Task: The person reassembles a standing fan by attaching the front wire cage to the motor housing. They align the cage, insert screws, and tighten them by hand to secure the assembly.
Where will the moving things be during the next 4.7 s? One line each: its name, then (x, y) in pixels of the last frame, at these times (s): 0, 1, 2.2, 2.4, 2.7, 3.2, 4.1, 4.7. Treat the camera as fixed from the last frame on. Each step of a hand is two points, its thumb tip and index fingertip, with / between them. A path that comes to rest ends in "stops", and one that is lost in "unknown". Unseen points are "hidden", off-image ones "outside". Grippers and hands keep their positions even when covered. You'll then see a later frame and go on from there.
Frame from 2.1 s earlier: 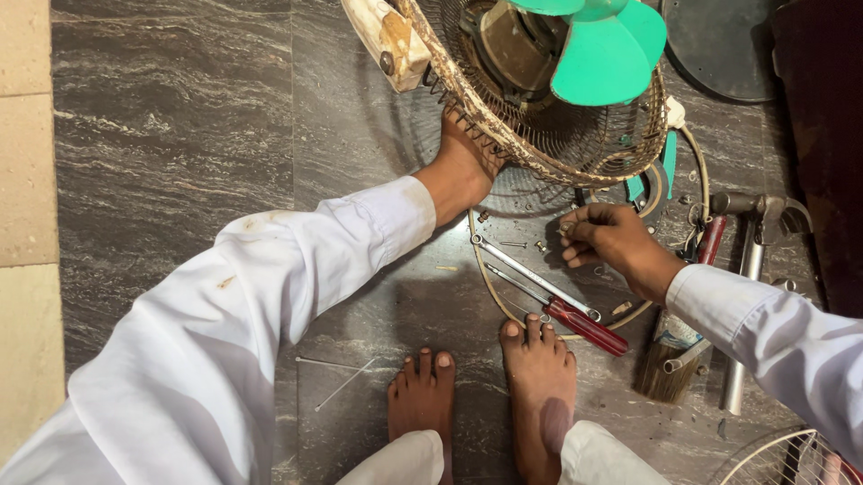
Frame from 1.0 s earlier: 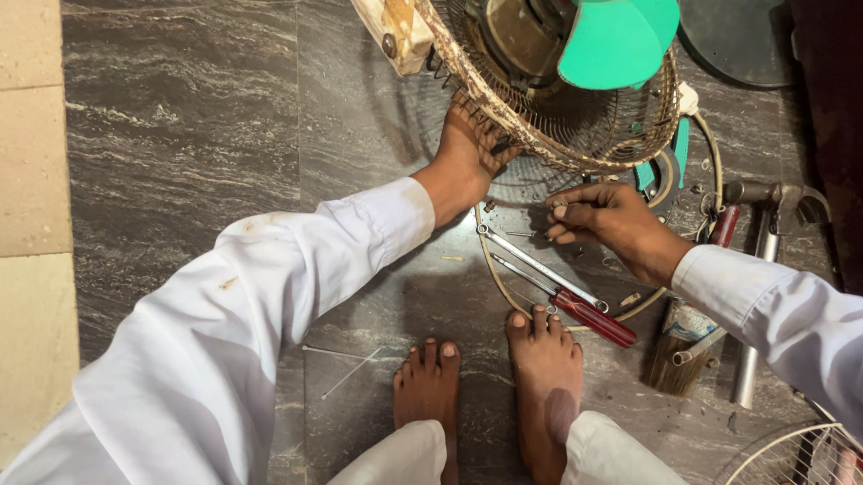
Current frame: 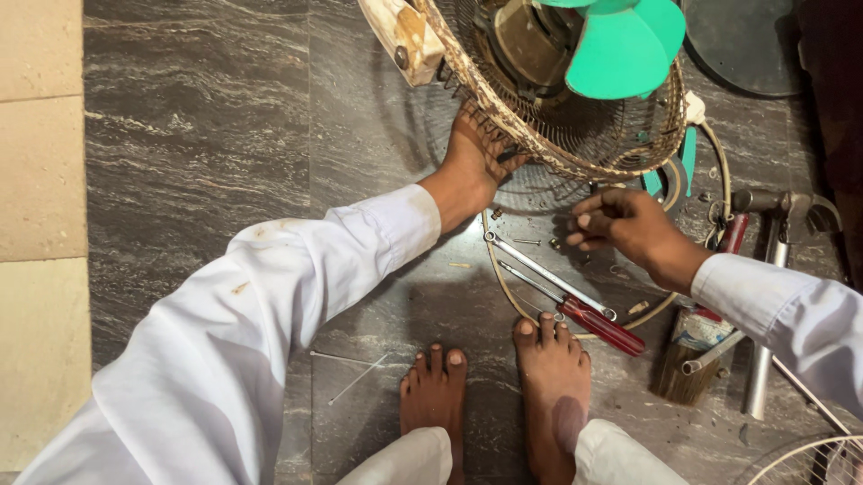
fan with green blades and rusty wire cage: (539, 51) (547, 63) (554, 77) (552, 66) (553, 65) (545, 64) (539, 64) (535, 61)
right hand: (582, 213)/(572, 212) (602, 217)/(583, 221) (608, 253)/(601, 250) (599, 246)/(596, 248) (579, 242)/(576, 237) (529, 236)/(523, 236) (680, 293)/(675, 289) (704, 221)/(708, 204)

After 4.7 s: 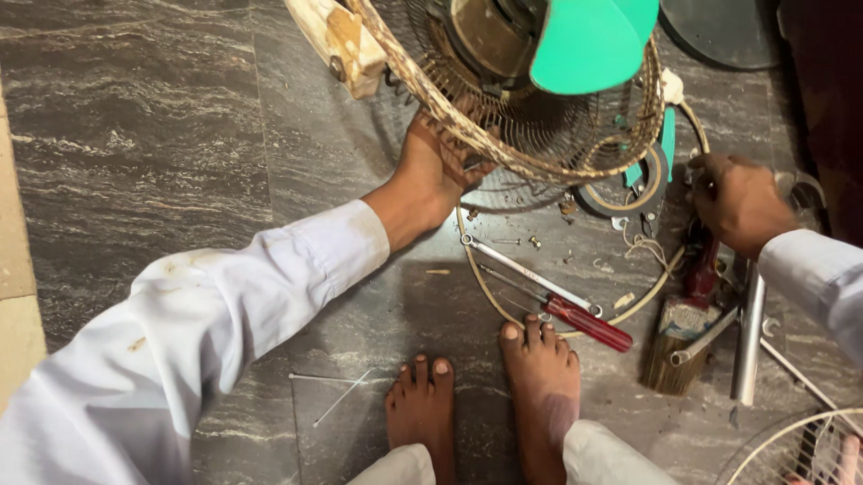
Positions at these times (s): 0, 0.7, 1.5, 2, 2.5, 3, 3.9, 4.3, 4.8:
fan with green blades and rusty wire cage: (502, 43) (500, 43) (497, 41) (497, 40) (494, 41) (505, 38) (518, 34) (520, 34) (522, 41)
small silver screw: hidden hidden hidden hidden hidden hidden (625, 115) (602, 124) (658, 125)
left hand: (440, 98)/(470, 104) (436, 102)/(475, 100) (440, 105)/(474, 103) (438, 98)/(474, 99) (441, 102)/(473, 103) (448, 100)/(476, 101) (459, 102)/(490, 97) (467, 101)/(493, 100) (458, 111)/(498, 110)
right hand: (686, 198)/(690, 180) (689, 207)/(687, 205) (690, 207)/(691, 208) (706, 203)/(703, 189) (681, 225)/(676, 218) (677, 225)/(680, 216) (637, 116)/(618, 113) (621, 124)/(603, 129) (685, 125)/(672, 125)

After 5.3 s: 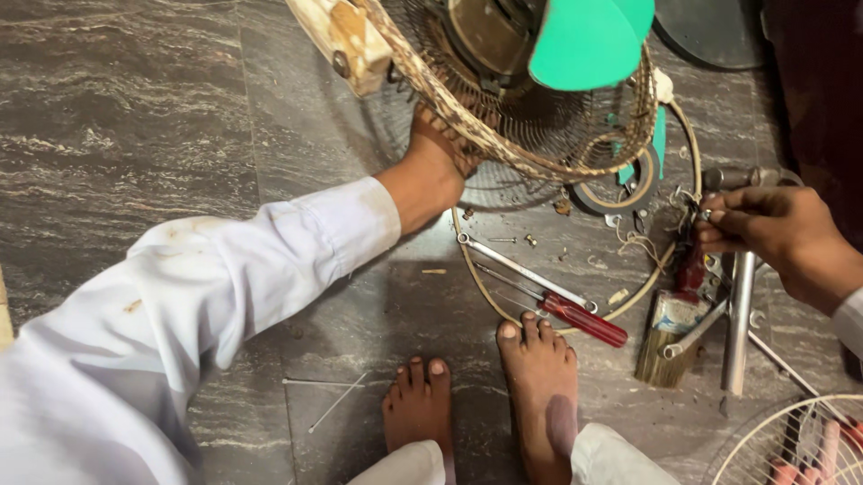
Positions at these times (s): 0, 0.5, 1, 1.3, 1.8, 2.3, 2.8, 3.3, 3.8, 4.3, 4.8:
fan with green blades and rusty wire cage: (499, 38) (498, 47) (533, 70) (555, 71) (561, 66) (562, 63) (518, 33) (514, 9) (514, 12) stops
small brass screw: (530, 240) (530, 240) (530, 240) (526, 234) (519, 225) (523, 221) (557, 245) (559, 247) (556, 248) (556, 236) (553, 238)
left hand: (439, 93)/(470, 98) (431, 80)/(465, 89) (445, 83)/(474, 91) (456, 93)/(497, 96) (465, 89)/(494, 92) (461, 83)/(495, 92) (444, 80)/(478, 82) (436, 83)/(471, 86) (455, 98)/(472, 97) (451, 111)/(470, 99) (449, 100)/(468, 87)
right hand: (722, 212)/(711, 211) (699, 249)/(692, 231) (578, 276)/(569, 251) (534, 251)/(544, 229) (531, 225)/(524, 212) (542, 220)/(532, 213) (573, 248)/(565, 235) (576, 248)/(566, 238) (570, 249)/(562, 240) (573, 237)/(562, 232) (572, 237)/(559, 236)

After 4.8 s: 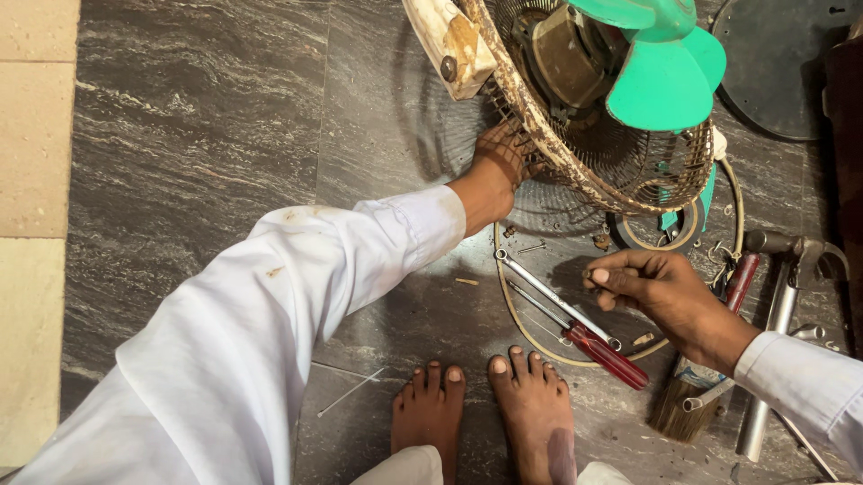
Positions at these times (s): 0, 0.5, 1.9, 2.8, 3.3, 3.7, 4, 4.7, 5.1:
fan with green blades and rusty wire cage: (574, 61) (574, 61) (576, 77) (586, 122) (579, 127) (571, 116) (565, 98) (570, 91) (565, 81)
left hand: (501, 127)/(522, 117) (498, 131)/(519, 132) (501, 124)/(512, 116) (508, 125)/(514, 124) (493, 116)/(507, 128) (485, 121)/(504, 128) (494, 136)/(513, 131) (488, 129)/(517, 128) (485, 126)/(505, 127)
right hand: (604, 277)/(590, 273) (601, 280)/(589, 277) (616, 291)/(609, 286) (639, 304)/(632, 293) (683, 318)/(673, 294) (639, 301)/(626, 280) (617, 272)/(610, 256) (624, 258)/(606, 253) (614, 289)/(607, 284)

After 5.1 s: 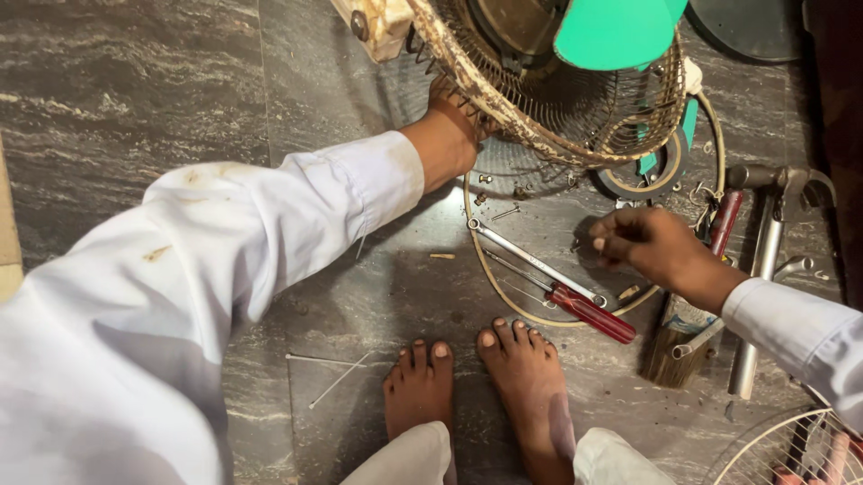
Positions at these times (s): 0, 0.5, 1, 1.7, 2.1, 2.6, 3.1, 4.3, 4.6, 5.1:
fan with green blades and rusty wire cage: (529, 24) (511, 19) (501, 35) (523, 39) (521, 33) (514, 36) (512, 34) (526, 14) stops
left hand: (450, 86)/(472, 84) (452, 93)/(461, 93) (468, 106)/(468, 107) (469, 119)/(480, 117) (478, 137)/(489, 135) (451, 150)/(451, 143) (462, 110)/(473, 111) (458, 86)/(477, 83) (463, 88)/(481, 93) (469, 87)/(483, 91)
right hand: (598, 241)/(591, 237) (652, 202)/(661, 174) (626, 181)/(622, 155) (615, 148)/(625, 124) (614, 146)/(624, 131) (614, 168)/(607, 132) (602, 162)/(600, 158) (568, 106)/(558, 105) (560, 82)/(554, 68) (549, 56)/(542, 56)

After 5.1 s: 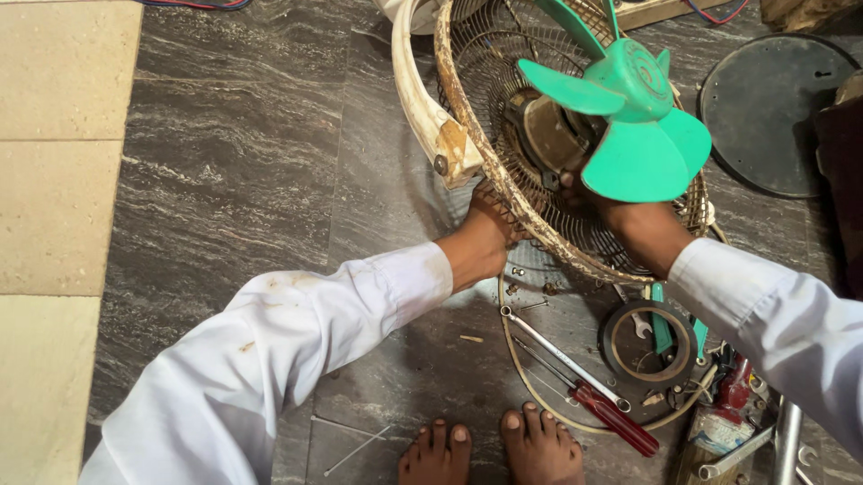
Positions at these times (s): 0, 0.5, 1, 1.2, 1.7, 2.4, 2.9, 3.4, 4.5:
left hand: (508, 187)/(520, 191) (503, 185)/(518, 196) (497, 177)/(515, 178) (495, 178)/(512, 180) (513, 175)/(523, 179) (494, 180)/(509, 187) (493, 183)/(507, 176) (500, 188)/(506, 187) (499, 184)/(514, 177)
right hand: (583, 172)/(576, 170) (566, 182)/(567, 169) (563, 184)/(560, 172) (562, 186)/(560, 174) (598, 218)/(586, 196) (586, 221)/(568, 185) (611, 227)/(606, 204) (571, 333)/(566, 319) (664, 290)/(647, 263)

